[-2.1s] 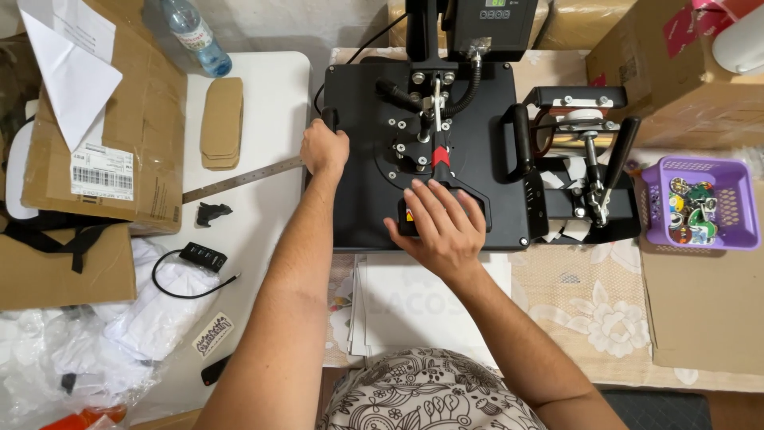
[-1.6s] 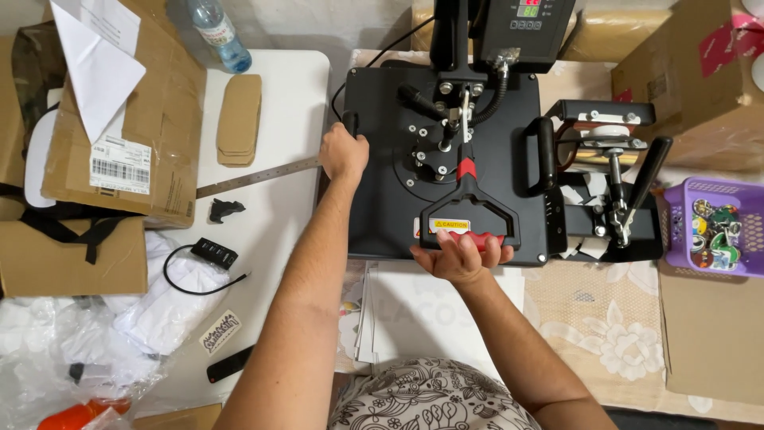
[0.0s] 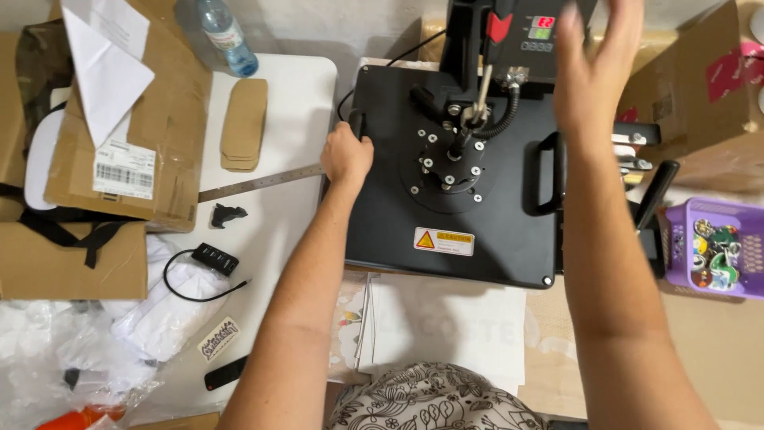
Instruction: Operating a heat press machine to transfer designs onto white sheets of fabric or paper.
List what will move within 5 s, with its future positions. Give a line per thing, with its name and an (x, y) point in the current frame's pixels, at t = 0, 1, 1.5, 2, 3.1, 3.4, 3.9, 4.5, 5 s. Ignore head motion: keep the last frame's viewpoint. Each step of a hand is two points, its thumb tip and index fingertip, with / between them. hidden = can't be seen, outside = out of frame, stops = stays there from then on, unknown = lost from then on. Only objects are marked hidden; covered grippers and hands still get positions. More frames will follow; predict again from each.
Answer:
black heat press upper platen with lever: (454, 171) (426, 174) (347, 137) (339, 81) (343, 169) stops
brown glossy teflon sheet: hidden (363, 269) (363, 269) (363, 269) (445, 198) (445, 199) (443, 201) (483, 269) (517, 405)
left hand: (363, 142)/(349, 138) (315, 247)/(311, 247) (388, 206)/(388, 184) (324, 133)/(323, 130) (342, 175)/(335, 179) (345, 174)/(339, 177) (341, 174)/(338, 177) (317, 248)/(317, 251) (353, 377)/(350, 372)

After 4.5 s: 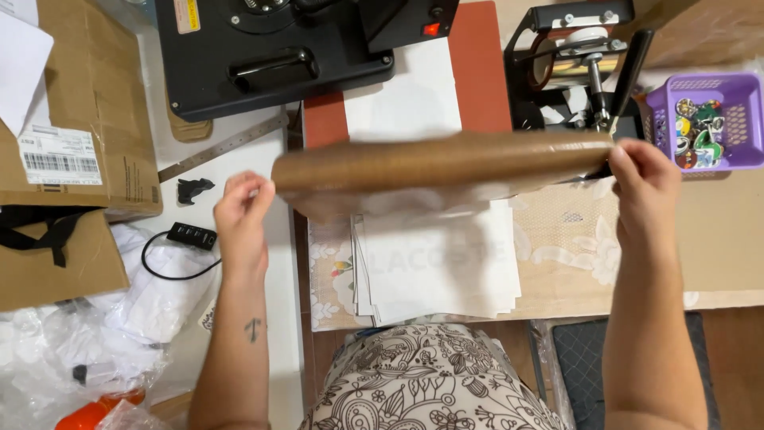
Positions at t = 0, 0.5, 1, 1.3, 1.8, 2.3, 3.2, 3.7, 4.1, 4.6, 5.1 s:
brown glossy teflon sheet: (442, 170) (496, 298) (507, 276) (600, 293) (594, 260) (573, 243) stops
white sheet with faint figure print: (403, 96) (403, 96) (403, 96) (403, 96) (403, 96) (403, 96) (403, 96) (396, 120) (369, 131) (340, 147) (307, 205)
left hand: (270, 184)/(270, 188) (332, 302)/(330, 299) (385, 286)/(379, 270) (469, 345)/(461, 315) (498, 246)/(482, 236) (388, 200)/(389, 194) (282, 145)/(292, 150) (280, 137)/(290, 140) (283, 133)/(294, 137) (284, 141)/(286, 146) (257, 221)/(264, 222)
right hand: (612, 150)/(609, 151) (659, 253)/(652, 249) (643, 248)/(633, 243) outside/(760, 294) (719, 197)/(701, 207) (574, 158)/(540, 169) (482, 80)/(454, 112) (477, 69)/(447, 106) (451, 68)/(421, 105) (409, 81)/(389, 117) (406, 186)/(395, 200)

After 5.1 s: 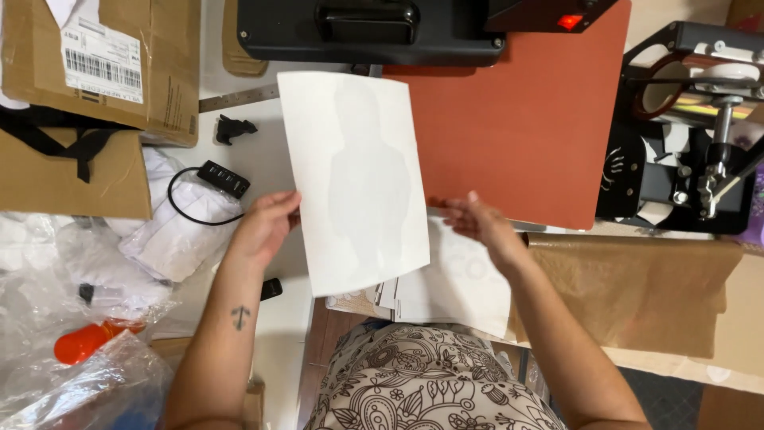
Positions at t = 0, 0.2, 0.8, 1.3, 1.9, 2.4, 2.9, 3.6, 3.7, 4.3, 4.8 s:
white sheet with faint figure print: (356, 182) (359, 216) (640, 265) outside outside outside stops
white sheet with Lacoste print: (460, 275) (460, 275) (460, 275) (460, 275) (460, 275) (460, 275) (460, 275) (444, 269) (434, 275) (432, 281) (444, 262)
left hand: (306, 190)/(311, 192) (326, 234)/(334, 240) (651, 271)/(645, 271) outside outside (553, 308)/(560, 302) (392, 231)/(375, 218) (385, 239)/(371, 229) (367, 249)/(355, 233) (347, 256)/(341, 238) (371, 240)/(364, 219)
right hand: (473, 192)/(451, 200) (452, 230)/(427, 234) (678, 320)/(667, 305) outside outside/(761, 373) (668, 340)/(666, 333) (466, 281)/(465, 262) (429, 310)/(429, 261) (433, 309)/(432, 265) (542, 221)/(542, 183) (530, 223)/(530, 214)

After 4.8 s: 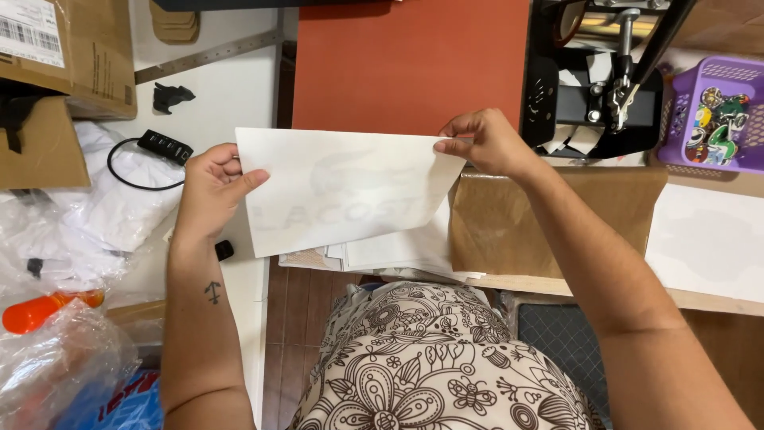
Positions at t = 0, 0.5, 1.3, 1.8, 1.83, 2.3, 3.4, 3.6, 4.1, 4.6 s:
brown glossy teflon sheet: (549, 225) (549, 225) (549, 225) (549, 225) (549, 225) (549, 225) (554, 224) (561, 224) (612, 202) (491, 212)
white sheet with Lacoste print: (346, 191) (396, 120) (417, 40) (412, 46) stops
left hand: (268, 173)/(261, 154) (316, 154)/(305, 141) (378, 106)/(360, 112) (370, 139)/(369, 140) (376, 149)/(370, 152) (453, 210)/(439, 201) (478, 191)/(469, 203) (502, 201)/(492, 212) (579, 349)/(531, 325) (331, 300)/(321, 286)
right hand: (433, 149)/(434, 140) (558, 67)/(551, 60) (636, 192)/(655, 185) (660, 216)/(688, 214) (661, 216)/(689, 216) (643, 209)/(664, 214) (639, 195)/(664, 202) (653, 194)/(668, 206) (638, 214)/(580, 213) (714, 176)/(628, 138)

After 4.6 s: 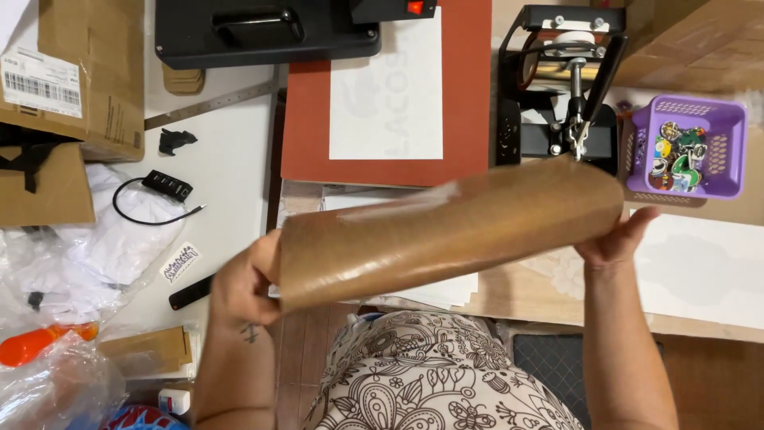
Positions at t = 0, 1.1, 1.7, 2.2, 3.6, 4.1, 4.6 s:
brown glossy teflon sheet: (448, 233) (379, 166) (376, 126) (384, 140) (400, 154) (388, 151) (378, 137)
left hand: (299, 316)/(290, 303) (304, 241)/(301, 245) (279, 178)/(263, 188) (292, 208)/(296, 204) (309, 220)/(301, 206) (299, 222)/(296, 213) (295, 242)/(297, 234)
right hand: (650, 196)/(576, 165) (470, 80)/(472, 75) (472, 21)/(471, 19) (470, 38)/(472, 37) (509, 135)/(515, 125) (474, 68)/(488, 68) (456, 21)/(457, 21)

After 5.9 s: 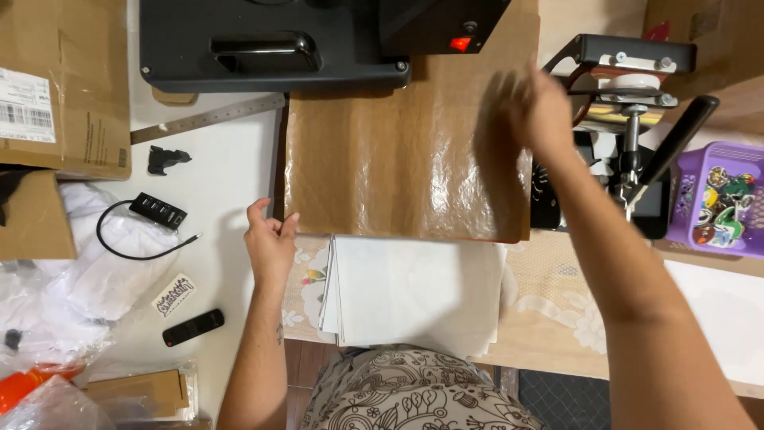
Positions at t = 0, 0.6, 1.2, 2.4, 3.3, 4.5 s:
black heat press upper platen with lever: (272, 36) (274, 51) (291, 41) (410, 125) (419, 116) (416, 110)
left hand: (293, 216)/(269, 203) (285, 50)/(263, 19) (363, 107)/(307, 69) (350, 81)/(353, 93) (308, 71)/(274, 31) (308, 77)/(278, 33)
right hand: (518, 98)/(535, 60) (485, 290)/(501, 260) (523, 308)/(537, 284) (518, 150)/(578, 101) (542, 123)/(565, 70) unknown

